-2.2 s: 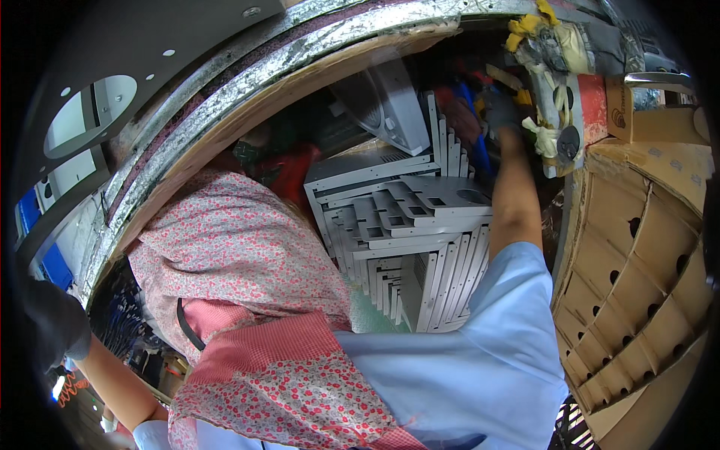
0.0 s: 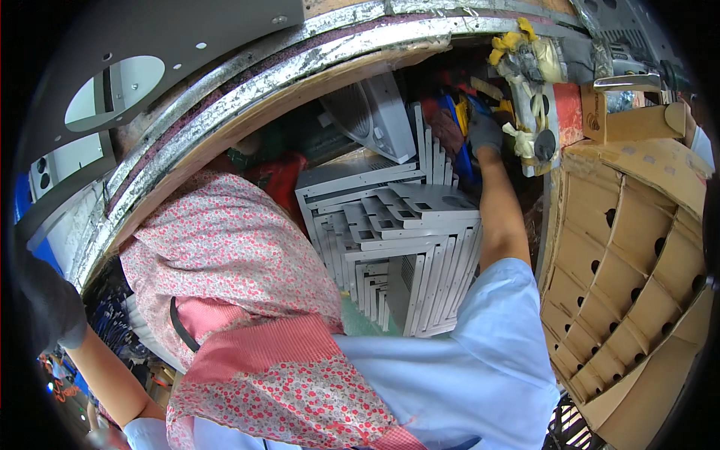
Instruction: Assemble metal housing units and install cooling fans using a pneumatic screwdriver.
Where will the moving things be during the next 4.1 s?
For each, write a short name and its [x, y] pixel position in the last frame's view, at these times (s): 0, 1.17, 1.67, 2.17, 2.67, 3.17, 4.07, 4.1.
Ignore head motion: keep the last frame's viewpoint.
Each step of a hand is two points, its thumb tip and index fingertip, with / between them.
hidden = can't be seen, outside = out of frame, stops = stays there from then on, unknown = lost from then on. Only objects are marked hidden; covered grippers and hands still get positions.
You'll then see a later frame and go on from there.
right hand: [475, 123]/[475, 119] [456, 102]/[464, 97] [459, 104]/[466, 100] [456, 102]/[465, 98] [453, 106]/[465, 99] [452, 96]/[464, 97] [475, 104]/[481, 103] [479, 109]/[484, 108]

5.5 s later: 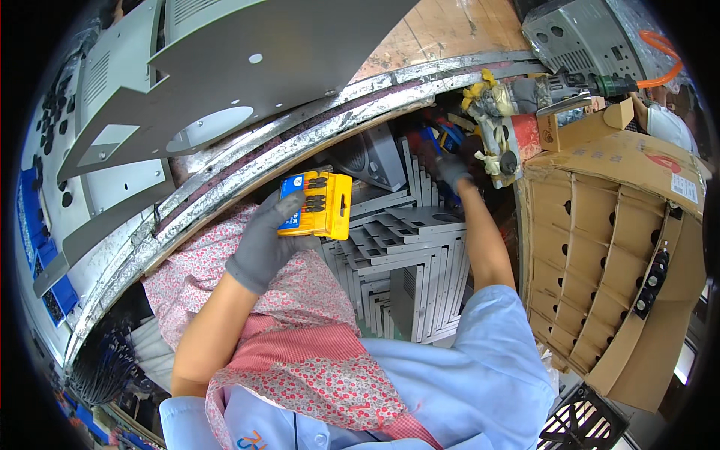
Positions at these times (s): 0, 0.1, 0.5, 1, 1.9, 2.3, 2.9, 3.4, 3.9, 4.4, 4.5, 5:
yellow screwdriver bit case: [316, 205] [311, 208] [309, 212] [310, 221] [302, 235] [299, 239] [306, 242] [314, 240] [318, 231] [440, 180] [446, 169] [446, 143]
left hand: [297, 198]/[313, 186] [292, 200]/[309, 187] [290, 205]/[308, 189] [294, 215]/[312, 195] [294, 245]/[308, 213] [288, 246]/[302, 217] [281, 247]/[295, 212] [273, 245]/[294, 193] [306, 233]/[315, 207] [304, 224]/[316, 201] [296, 230]/[309, 208] [278, 237]/[292, 220]
right hand: [435, 166]/[438, 164] [453, 151]/[443, 150] [479, 151]/[480, 142] [361, 228]/[356, 207] [336, 228]/[332, 209] [337, 227]/[329, 206] [339, 233]/[340, 218] [402, 207]/[388, 204] [326, 237]/[328, 213] [458, 178]/[448, 185] [468, 162]/[462, 168] [452, 138]/[447, 137]

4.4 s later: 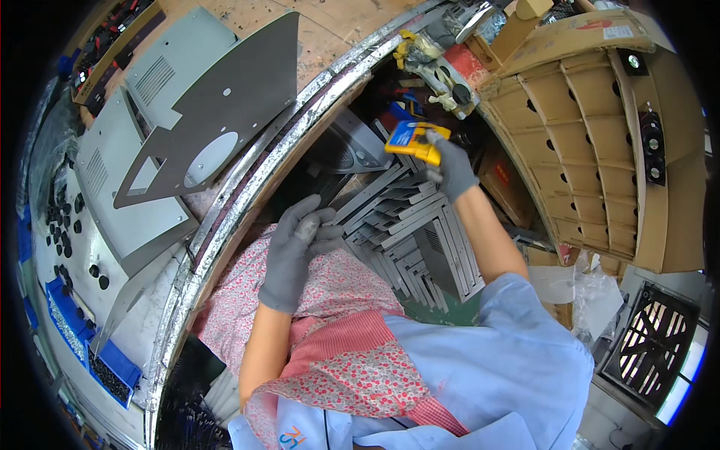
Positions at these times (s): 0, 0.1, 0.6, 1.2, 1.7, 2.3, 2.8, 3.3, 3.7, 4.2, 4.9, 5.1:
yellow screwdriver bit case: [416, 141] [420, 130] [415, 110] [425, 119] stops
screwdriver bit with red collar: hidden hidden hidden [392, 143] [372, 161] [329, 201] [310, 187] [309, 206] [316, 211] [338, 209] hidden hidden
pneumatic screwdriver: [454, 25] [454, 25] [454, 25] [454, 25] [454, 25] [465, 15] [465, 57] [396, 127] [401, 131] [412, 150] [525, 34] [499, 22]
left hand: [312, 218]/[317, 200] [308, 226]/[313, 208] [297, 239]/[304, 223] [325, 201]/[334, 189] [334, 210]/[339, 203] [311, 210]/[322, 206] [300, 205]/[312, 182] [300, 224]/[308, 201] [309, 229]/[314, 207] [323, 226]/[319, 204] [291, 235]/[294, 215] [286, 246]/[290, 230]
right hand: [430, 132]/[426, 141] [436, 115]/[434, 123] [418, 104]/[413, 105] [391, 126]/[383, 116] [335, 181]/[315, 169] [423, 50]/[408, 35] [436, 98]/[411, 64] [356, 199]/[370, 139] [351, 204]/[373, 148] [362, 218]/[365, 170] [452, 77]/[465, 46] [444, 56]/[451, 34]

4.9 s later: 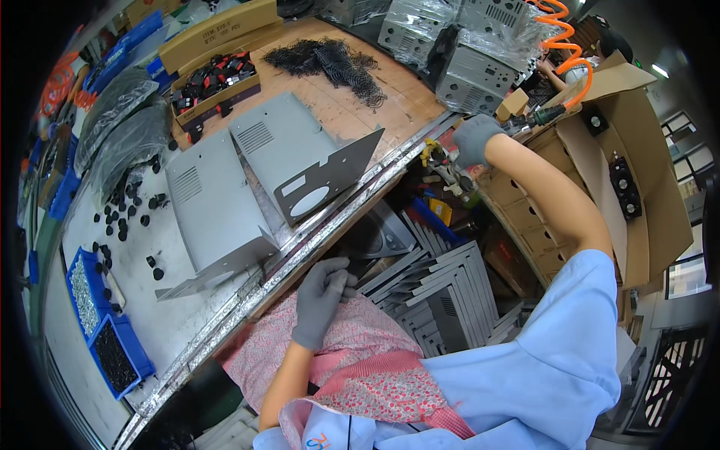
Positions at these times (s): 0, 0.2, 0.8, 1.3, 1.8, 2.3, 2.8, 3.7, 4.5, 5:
pneumatic screwdriver: [506, 129] [490, 123] [480, 130] [470, 137] stops
gray L-shaped metal housing: [216, 214] [216, 214] [216, 214] [203, 187] [206, 181] [214, 220] [207, 211] stops
black cooling fan with red wire: hidden hidden [643, 181] [620, 173] [619, 172] [601, 197] [357, 274] [334, 134] [316, 192] [297, 203]
black cooling fan with red wire: hidden hidden hidden hidden hidden [605, 155] [334, 292] [279, 300] [258, 303] [255, 291]
left hand: [342, 274]/[345, 263] [336, 285]/[339, 275] [297, 209]/[294, 181] [282, 183]/[260, 190] [283, 182]/[262, 190] [334, 244]/[330, 216] [382, 277]/[378, 228] [250, 270]/[281, 261] [223, 284]/[250, 259] [237, 261]/[254, 249]
right hand: [457, 170]/[466, 146] [453, 155]/[457, 138] [483, 130]/[478, 119] [614, 170]/[631, 164] [608, 168]/[624, 164] [577, 200]/[598, 166] [367, 290]/[325, 258] [386, 135]/[370, 118] [331, 169]/[315, 160] [302, 126]/[279, 120]

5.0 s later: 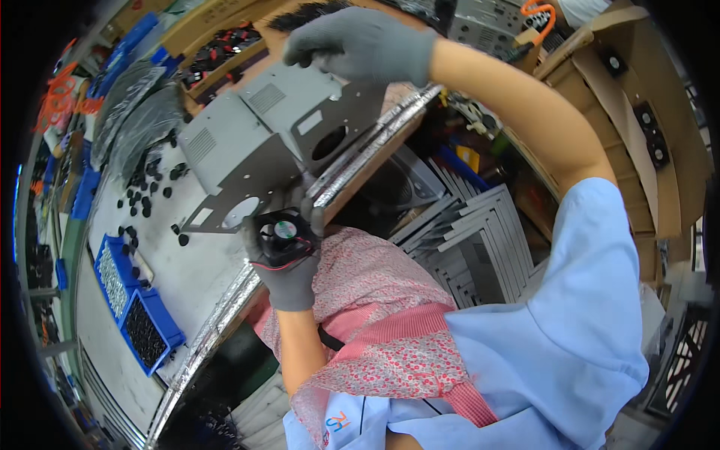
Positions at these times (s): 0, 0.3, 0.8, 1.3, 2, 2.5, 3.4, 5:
gray L-shaped metal housing: [315, 112] [315, 112] [315, 112] [315, 112] [313, 105] [280, 101] [289, 102] [289, 102]
gray L-shaped metal housing: [234, 163] [234, 163] [234, 163] [234, 163] [241, 150] [219, 163] [215, 179] [213, 178]
black cooling fan with red wire: [283, 234] [312, 220] [252, 206] [243, 159] [237, 215] stops
round black wire fan guard: hidden hidden hidden hidden hidden hidden [389, 52] [337, 143]
left hand: [265, 208]/[283, 196] [349, 217]/[295, 190] [211, 232]/[255, 177] [228, 224]/[230, 204] [271, 211]/[248, 187] [256, 209]/[235, 195] [252, 225]/[225, 212] [294, 246]/[286, 240]
right hand: [324, 69]/[300, 66] [358, 238]/[327, 215] [320, 216]/[276, 212] [259, 172]/[249, 166] [355, 126]/[342, 117] [316, 108]/[300, 104] [378, 63]/[405, 44] [307, 252]/[288, 203]

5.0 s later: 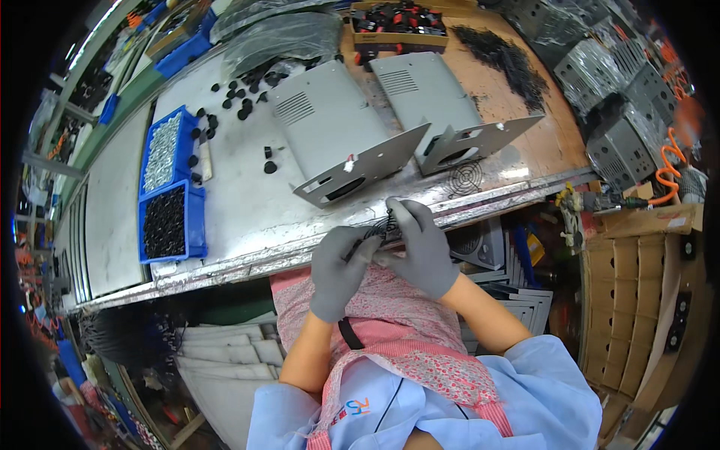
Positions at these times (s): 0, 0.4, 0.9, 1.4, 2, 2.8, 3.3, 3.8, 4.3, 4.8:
screwdriver bit with red collar: hidden hidden hidden hidden [454, 195] [473, 168] [477, 172] [382, 196] [372, 190] [377, 183]
pneumatic screwdriver: [608, 201] [608, 201] [620, 201] [629, 209] [494, 241] [506, 211] [498, 219] [422, 238] [403, 239] [396, 239]
round black wire fan guard: [382, 229] [344, 205] stops
left hand: [373, 243]/[367, 233] [342, 215]/[330, 211] [341, 213]/[329, 218] [201, 245]/[192, 243] [376, 242]/[376, 224] [455, 168]/[436, 131] [447, 162]/[434, 134] [415, 218]/[399, 184] [353, 190]/[343, 165] [355, 188]/[347, 165]
right hand: [379, 254]/[393, 203] [578, 195]/[587, 172] [596, 208]/[588, 182] [617, 214]/[616, 200] [498, 273]/[490, 251] [494, 242]/[499, 210] [490, 238]/[502, 204] [425, 264]/[433, 215] [411, 255]/[419, 210] [408, 246]/[419, 206]

